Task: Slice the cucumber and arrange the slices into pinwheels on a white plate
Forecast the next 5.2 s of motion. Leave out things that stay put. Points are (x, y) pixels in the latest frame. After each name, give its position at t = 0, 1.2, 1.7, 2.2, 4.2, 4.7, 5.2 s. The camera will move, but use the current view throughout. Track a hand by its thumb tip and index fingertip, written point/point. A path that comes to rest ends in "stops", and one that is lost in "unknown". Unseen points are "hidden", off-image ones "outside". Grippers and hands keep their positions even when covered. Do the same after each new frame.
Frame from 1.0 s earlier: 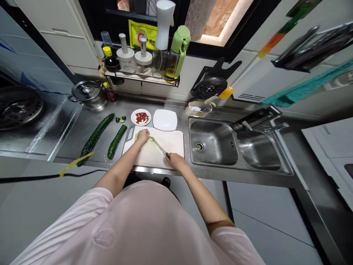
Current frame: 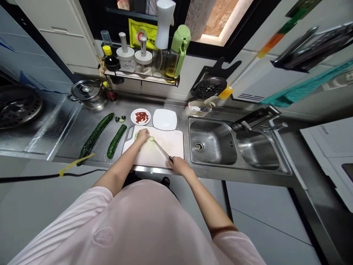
black-handled cleaver: (163, 151) (163, 152) (163, 153) (164, 154) hidden (180, 150) (180, 148)
thin cucumber slice: (152, 138) (151, 139) (151, 139) (152, 138) (137, 152) hidden hidden
left hand: (149, 137)/(149, 134) (149, 137)/(149, 134) (148, 137)/(150, 135) (151, 139)/(152, 137) (135, 152)/(135, 151) (137, 147)/(137, 146) (151, 130)/(150, 127)

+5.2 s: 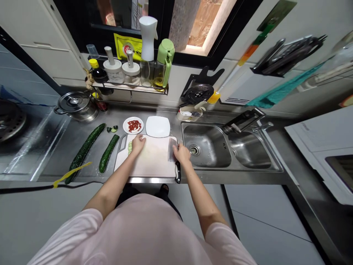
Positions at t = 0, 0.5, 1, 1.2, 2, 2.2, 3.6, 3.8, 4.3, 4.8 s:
white square plate: (158, 127) (158, 127) (158, 128) (158, 130) (150, 152) (150, 154) (149, 157) stops
thin cucumber slice: hidden hidden hidden hidden hidden hidden (131, 162) (131, 162) (130, 162) (136, 156)
left hand: (144, 138)/(143, 136) (148, 135)/(148, 136) (147, 135)/(147, 135) (146, 136)/(146, 138) (140, 161)/(136, 161) (140, 163)/(136, 163) (129, 163)/(127, 162) (130, 163)/(127, 162) (129, 164)/(128, 163) (135, 156)/(133, 153)
right hand: (174, 146)/(178, 147) (168, 134)/(170, 135) (169, 135)/(170, 136) (170, 137)/(171, 138) (163, 160)/(166, 162) (162, 162)/(165, 163) (164, 164)/(166, 162) (164, 164)/(166, 163) (164, 165)/(166, 163) (161, 157)/(161, 156)

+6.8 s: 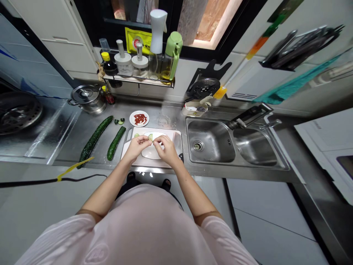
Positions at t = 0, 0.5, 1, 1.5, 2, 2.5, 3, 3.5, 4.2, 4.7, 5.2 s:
left hand: (153, 142)/(150, 141) (156, 141)/(154, 140) (156, 138)/(154, 138) (154, 137)/(153, 137) (154, 136)/(155, 136) (155, 136)/(154, 136) (154, 136)/(154, 136) (154, 136)/(154, 136) (155, 136)/(154, 135) (150, 140)/(150, 139) (135, 151)/(133, 149)
right hand: (155, 143)/(154, 144) (157, 141)/(156, 142) (158, 139)/(156, 139) (158, 137)/(157, 138) (158, 138)/(158, 137) (158, 137)/(158, 137) (158, 137)/(158, 138) (158, 137)/(158, 137) (156, 137)/(156, 136) (159, 141)/(159, 140) (164, 151)/(162, 151)

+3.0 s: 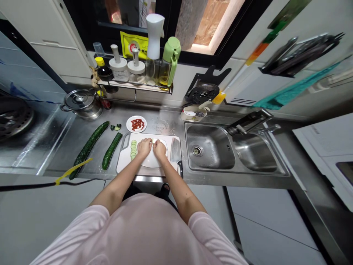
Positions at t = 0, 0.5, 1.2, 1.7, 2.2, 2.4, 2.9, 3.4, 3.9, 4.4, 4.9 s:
thin cucumber slice: (132, 157) (132, 157) (132, 157) (132, 157) (132, 157) (132, 157) (133, 159) (133, 159) (133, 158) (143, 151) (146, 150)
left hand: (152, 143)/(151, 142) (152, 143)/(151, 142) (152, 143)/(152, 142) (147, 147)/(147, 146) (131, 159)/(129, 157) (133, 158)/(130, 157) (131, 158)/(130, 156) (133, 158)/(131, 158) (133, 157)/(131, 156) (142, 151)/(139, 148) (148, 152)/(145, 149)
right hand: (155, 143)/(156, 144) (155, 144)/(156, 144) (154, 143)/(154, 143) (156, 148)/(156, 147) (162, 159)/(160, 158) (162, 159)/(160, 159) (162, 159)/(160, 159) (162, 160)/(161, 160) (163, 161)/(161, 161) (156, 152)/(156, 150) (148, 149)/(147, 149)

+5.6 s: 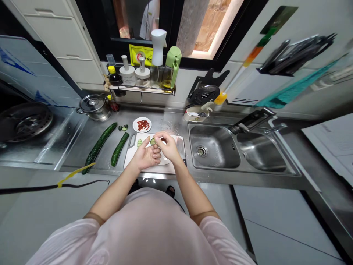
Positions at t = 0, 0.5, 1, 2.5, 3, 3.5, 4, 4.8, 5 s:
left hand: (149, 135)/(156, 148) (153, 142)/(152, 144) (153, 141)/(151, 142) (157, 141)/(155, 139) (156, 143)/(156, 142) (156, 143)/(156, 142) (156, 146)/(159, 143) stops

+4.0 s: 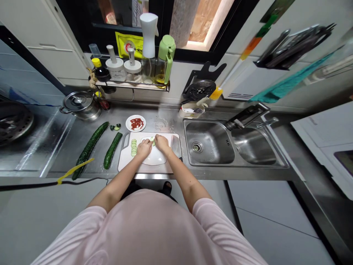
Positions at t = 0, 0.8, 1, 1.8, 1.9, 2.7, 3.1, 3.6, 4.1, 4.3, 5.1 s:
left hand: (151, 146)/(153, 143) (152, 147)/(154, 143) (152, 146)/(154, 143) (151, 146)/(154, 142) (151, 146)/(154, 142) (151, 146)/(153, 144) (151, 146)/(153, 144) (152, 146)/(153, 143) (142, 148)/(145, 145) (134, 151)/(135, 148) (132, 155)/(130, 154)
right hand: (156, 139)/(156, 139) (155, 140)/(156, 138) (155, 140)/(156, 138) (155, 140)/(156, 138) (155, 140)/(156, 138) (157, 141)/(157, 140) (155, 143)/(156, 142) (155, 143)/(156, 141) (159, 148)/(158, 148) (162, 154)/(160, 154) (166, 157)/(164, 157)

